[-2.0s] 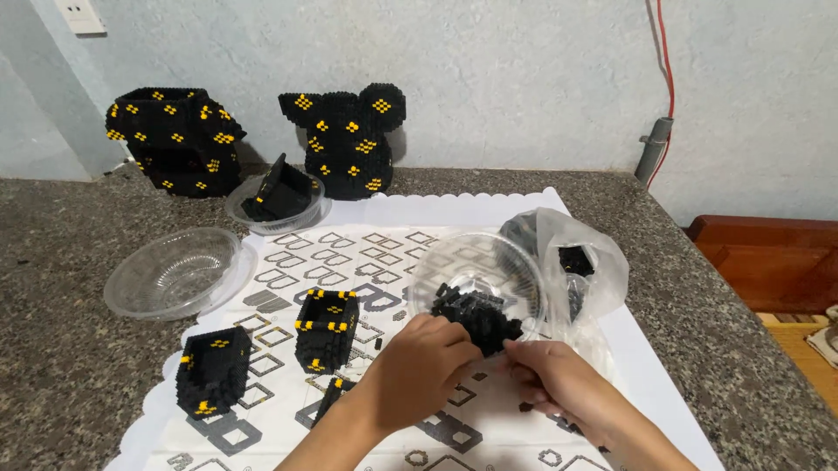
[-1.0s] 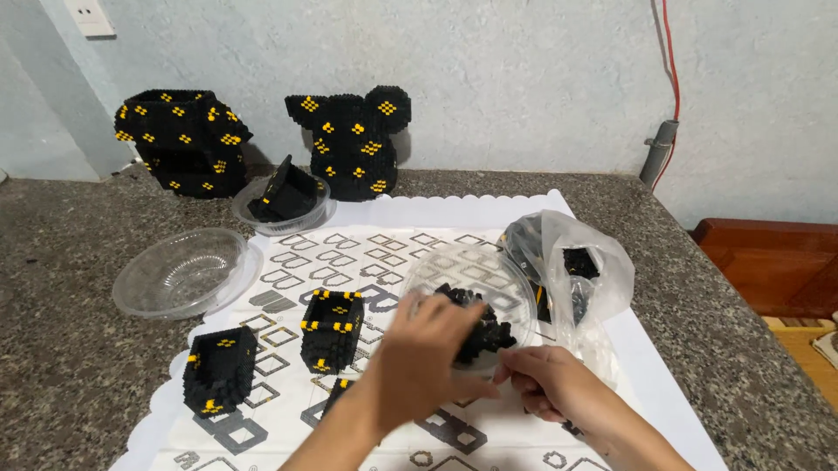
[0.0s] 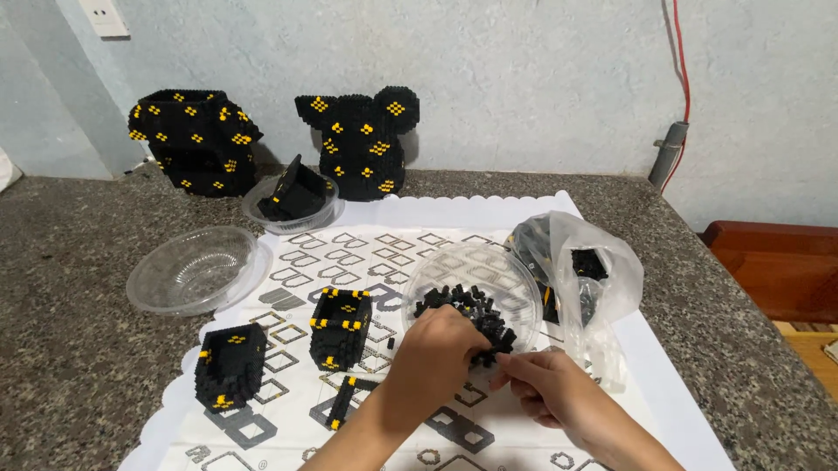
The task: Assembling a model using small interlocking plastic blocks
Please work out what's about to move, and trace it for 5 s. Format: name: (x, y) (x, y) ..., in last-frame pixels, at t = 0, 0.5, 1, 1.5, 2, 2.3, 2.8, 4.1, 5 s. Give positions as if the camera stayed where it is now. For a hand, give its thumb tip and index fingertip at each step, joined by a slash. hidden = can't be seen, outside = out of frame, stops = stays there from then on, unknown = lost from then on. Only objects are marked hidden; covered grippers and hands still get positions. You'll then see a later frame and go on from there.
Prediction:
clear plastic bowl of black blocks: (471, 302) (469, 304) (474, 300) (489, 282) stops
left hand: (461, 346)/(485, 346) (470, 347)/(488, 342) (481, 326)/(501, 299) (504, 363)/(528, 341) (484, 383)/(514, 375) (478, 383)/(506, 379) (474, 376)/(502, 377) (482, 390)/(493, 393) (485, 394)/(495, 393)
right hand: (501, 355)/(497, 388) (499, 357)/(492, 393) (511, 337)/(498, 373) (520, 362)/(496, 356) (533, 377)/(511, 355) (515, 406)/(524, 388) (505, 374)/(510, 384) (515, 394)/(518, 393) (522, 400)/(522, 399)

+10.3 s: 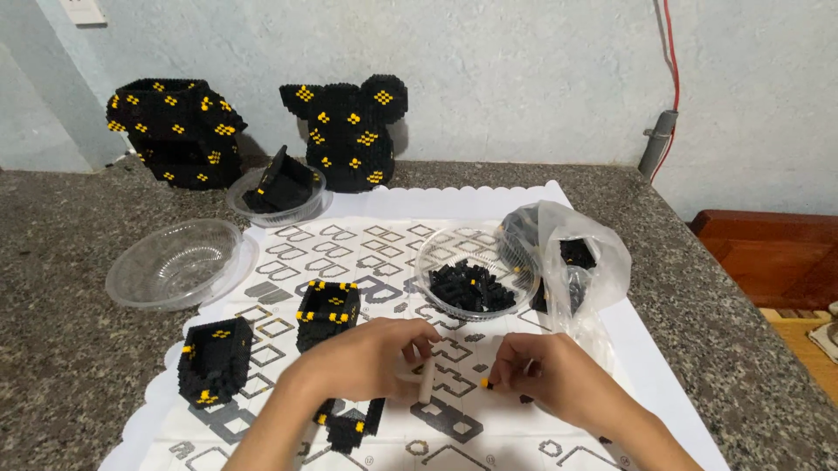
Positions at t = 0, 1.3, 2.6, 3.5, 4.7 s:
small white plastic block tool: (427, 379) (490, 359) (486, 368) (488, 367) (460, 349)
left hand: (414, 393)/(432, 357) (483, 371)/(476, 373) (478, 377)/(475, 375) (481, 377)/(474, 378) (444, 344)/(453, 364)

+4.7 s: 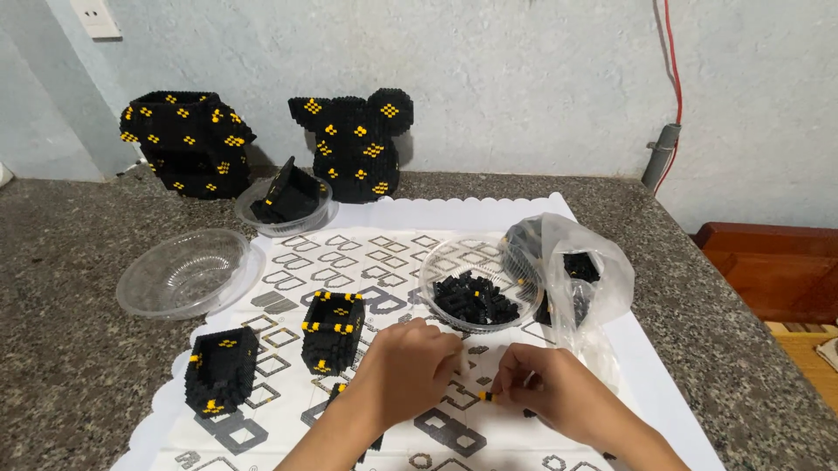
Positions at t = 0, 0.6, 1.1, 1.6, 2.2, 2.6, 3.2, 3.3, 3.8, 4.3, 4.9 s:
left hand: (448, 356)/(457, 376) (470, 356)/(471, 321) (452, 355)/(453, 356) (497, 383)/(484, 327) (506, 390)/(493, 332) (499, 375)/(480, 334) (513, 368)/(495, 326) (516, 369)/(494, 327) (483, 325)/(470, 330) (473, 347)/(480, 342) (462, 379)/(472, 375)
right hand: (511, 399)/(506, 397) (498, 396)/(505, 388) (527, 328)/(523, 353) (516, 335)/(523, 373) (513, 337)/(522, 377) (514, 336)/(522, 377) (509, 337)/(524, 379) (511, 339)/(526, 381) (522, 327)/(519, 363) (544, 308)/(529, 328) (501, 396)/(499, 397)

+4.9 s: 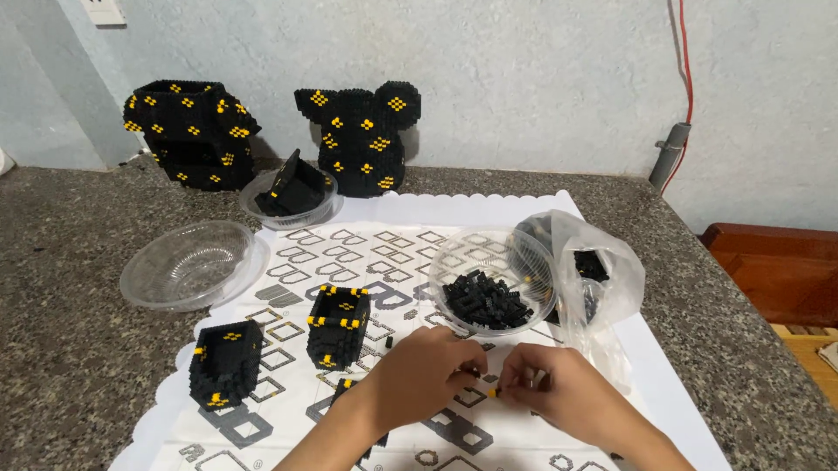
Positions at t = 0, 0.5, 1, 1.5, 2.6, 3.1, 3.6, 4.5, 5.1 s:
small black and yellow block strip: (494, 392) (496, 380) (505, 359) stops
left hand: (468, 376)/(477, 372) (482, 377)/(489, 376) (491, 364)/(501, 353) (494, 363)/(500, 352) (497, 365)/(507, 349) (497, 362)/(500, 351) stops
right hand: (507, 393)/(504, 395) (508, 381)/(518, 377) (516, 368)/(524, 349) (512, 366)/(517, 351) (511, 367)/(514, 347) (512, 369)/(513, 345) (511, 368)/(514, 348) stops

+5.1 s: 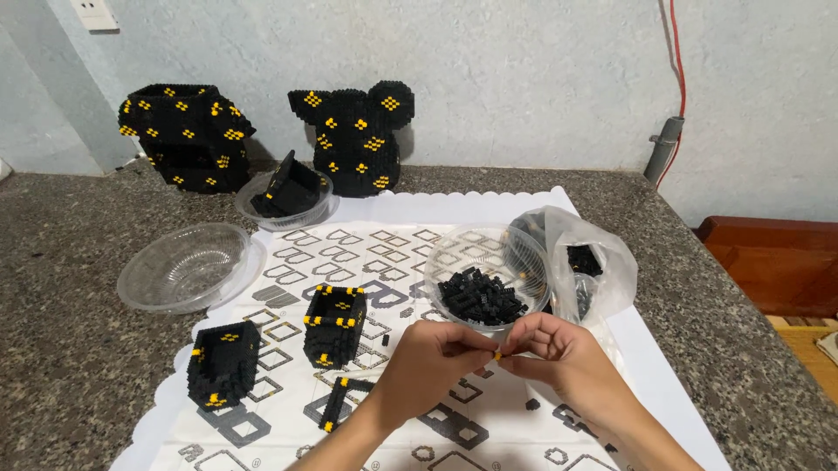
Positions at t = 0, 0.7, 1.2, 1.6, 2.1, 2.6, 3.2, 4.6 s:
small black and yellow block strip: (498, 355) (497, 358) (497, 360) (497, 359) (493, 369) (486, 382) stops
small white plastic block tool: hidden hidden hidden hidden hidden (445, 364) (497, 355) (491, 360)
left hand: (487, 357)/(494, 347) (484, 359)/(493, 352) (489, 362)/(498, 353) (488, 360)/(496, 354) (481, 370)/(491, 365) (428, 364)/(441, 368) (487, 356)/(486, 360) (477, 363)/(481, 377)
right hand: (504, 365)/(508, 347) (502, 368)/(509, 348) (500, 371)/(507, 350) (500, 368)/(507, 347) (499, 377)/(501, 352) (503, 386)/(488, 375) (513, 380)/(496, 360) (512, 380)/(496, 360)

